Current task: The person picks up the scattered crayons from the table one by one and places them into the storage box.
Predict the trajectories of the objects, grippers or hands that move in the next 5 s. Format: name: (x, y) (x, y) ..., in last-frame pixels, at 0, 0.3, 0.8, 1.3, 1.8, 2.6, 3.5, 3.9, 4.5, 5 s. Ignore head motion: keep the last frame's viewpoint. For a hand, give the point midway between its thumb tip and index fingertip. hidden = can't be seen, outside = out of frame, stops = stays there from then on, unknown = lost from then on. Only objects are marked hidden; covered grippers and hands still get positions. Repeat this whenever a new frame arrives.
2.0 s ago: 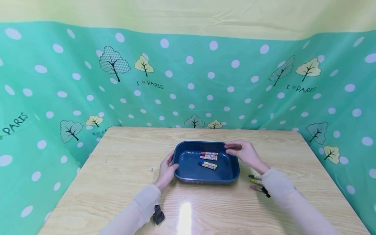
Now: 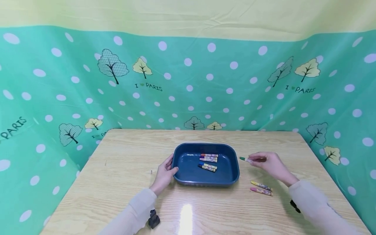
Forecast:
green crayon: (247, 160) (231, 155) (208, 157) (207, 161) (209, 165) stops
yellow crayon: (261, 185) (261, 185) (261, 185) (261, 185) (261, 185) (261, 185) (261, 185) (261, 186) (259, 180) (248, 164)
right hand: (249, 162) (232, 156) (209, 159) (207, 161) (207, 156) (225, 155) (257, 178) (260, 185) (260, 181) (249, 165)

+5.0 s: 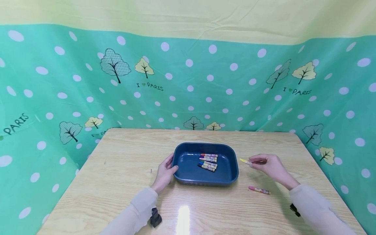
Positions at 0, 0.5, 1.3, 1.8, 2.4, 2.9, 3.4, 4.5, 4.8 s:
yellow crayon: (247, 163) (218, 159) (206, 167) (202, 179) stops
pink crayon: (259, 190) (259, 190) (259, 190) (259, 190) (259, 190) (259, 190) (259, 190) (257, 184) (252, 175)
right hand: (248, 164) (219, 160) (205, 168) (205, 166) (211, 160) (237, 166) (252, 179) (254, 185) (251, 176)

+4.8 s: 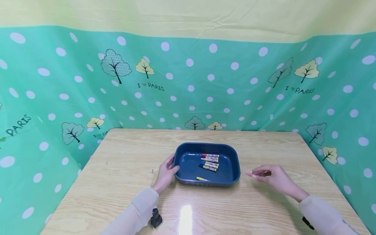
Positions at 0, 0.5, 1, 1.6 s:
pink crayon: (254, 176) (232, 161) (212, 161) (207, 168)
right hand: (252, 176) (232, 162) (212, 163) (205, 168)

